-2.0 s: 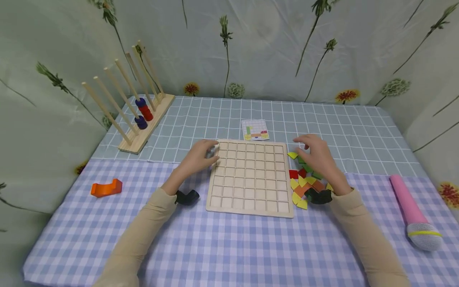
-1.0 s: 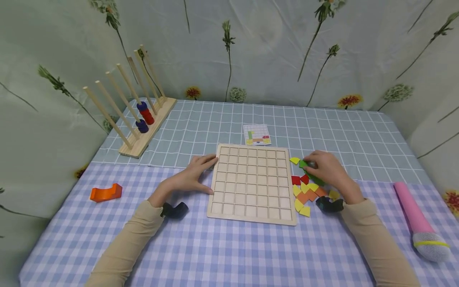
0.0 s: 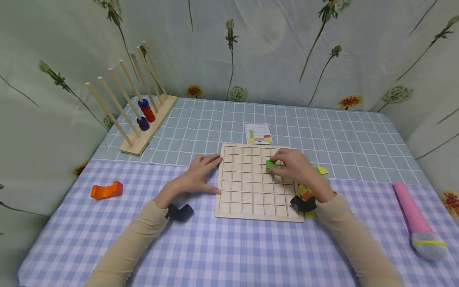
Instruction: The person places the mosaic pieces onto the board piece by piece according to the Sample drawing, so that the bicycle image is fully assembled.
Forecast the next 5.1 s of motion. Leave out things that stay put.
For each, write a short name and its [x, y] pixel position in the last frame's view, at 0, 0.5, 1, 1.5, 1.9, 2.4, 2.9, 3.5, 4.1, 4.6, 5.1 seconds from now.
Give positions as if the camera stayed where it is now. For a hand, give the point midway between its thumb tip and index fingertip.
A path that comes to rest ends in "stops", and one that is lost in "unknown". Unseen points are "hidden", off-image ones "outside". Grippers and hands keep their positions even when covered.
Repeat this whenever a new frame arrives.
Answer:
green square mosaic piece: [270, 165] [250, 166] [240, 167] stops
green square mosaic piece: [315, 172] [315, 172] [315, 172] [315, 172] [315, 172] [315, 172] [315, 172] [318, 174] [313, 172] [289, 170] [263, 170]
right hand: [269, 167] [248, 167] [238, 169] [234, 169] [255, 165] [292, 166] [310, 170] [316, 176] [312, 174] [288, 172] [261, 172]

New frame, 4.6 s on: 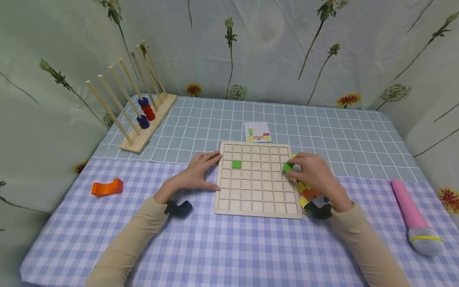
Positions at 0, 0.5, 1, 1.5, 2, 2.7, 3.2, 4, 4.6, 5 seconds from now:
green square mosaic piece: [288, 167] [262, 167] [246, 171] [239, 173] stops
right hand: [286, 170] [259, 170] [243, 171] [237, 175] [233, 174] [233, 175] [262, 172] [317, 179] [326, 182] [327, 181]

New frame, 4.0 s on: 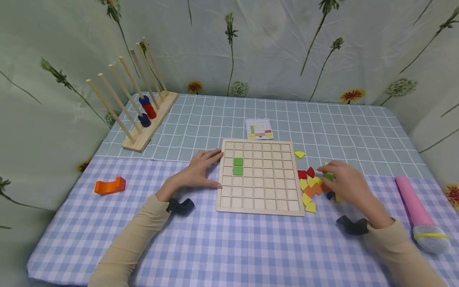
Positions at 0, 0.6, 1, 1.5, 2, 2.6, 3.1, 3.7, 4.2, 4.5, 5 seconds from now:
green square mosaic piece: [328, 176] [328, 176] [329, 175] [312, 175] [284, 176] [250, 182] [239, 180] stops
right hand: [319, 177] [329, 180] [329, 179] [315, 177] [286, 178] [251, 182] [238, 181] [249, 175] [281, 165] [294, 159] [299, 156]

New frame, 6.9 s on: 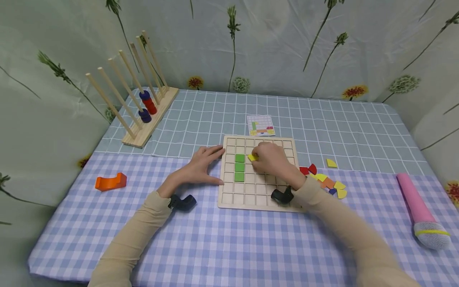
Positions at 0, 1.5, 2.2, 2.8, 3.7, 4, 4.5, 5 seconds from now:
yellow mosaic piece: [331, 163] [331, 163] [331, 163] [329, 163] [283, 168] [262, 173] [234, 185] [226, 188]
right hand: [252, 160] [298, 162] [331, 165] [326, 164] [281, 169] [259, 174] [232, 187] [226, 189]

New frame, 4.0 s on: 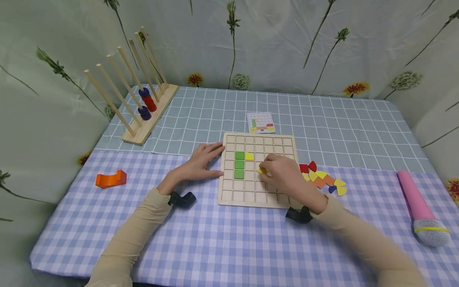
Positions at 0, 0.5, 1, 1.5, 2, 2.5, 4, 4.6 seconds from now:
yellow mosaic piece: [262, 171] [233, 182] [225, 186] stops
right hand: [259, 172] [232, 184] [225, 186] [226, 187] [253, 181] [293, 176] [308, 183] [303, 182]

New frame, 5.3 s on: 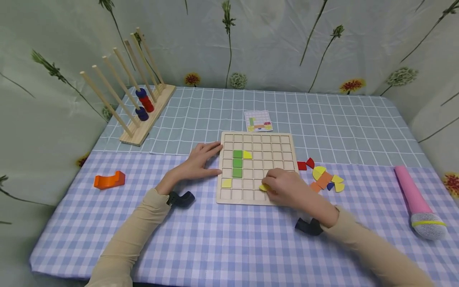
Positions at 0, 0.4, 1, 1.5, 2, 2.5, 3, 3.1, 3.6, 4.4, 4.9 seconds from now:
yellow quarter-circle mosaic piece: [264, 187] [245, 192] [236, 195] stops
yellow quarter-circle mosaic piece: [321, 170] [321, 170] [321, 170] [321, 170] [321, 170] [321, 170] [321, 170] [322, 169] [324, 171] [299, 170] [267, 174]
right hand: [263, 189] [245, 192] [235, 195] [236, 193] [270, 185] [310, 176] [319, 171] [319, 171] [322, 173] [299, 170] [266, 174]

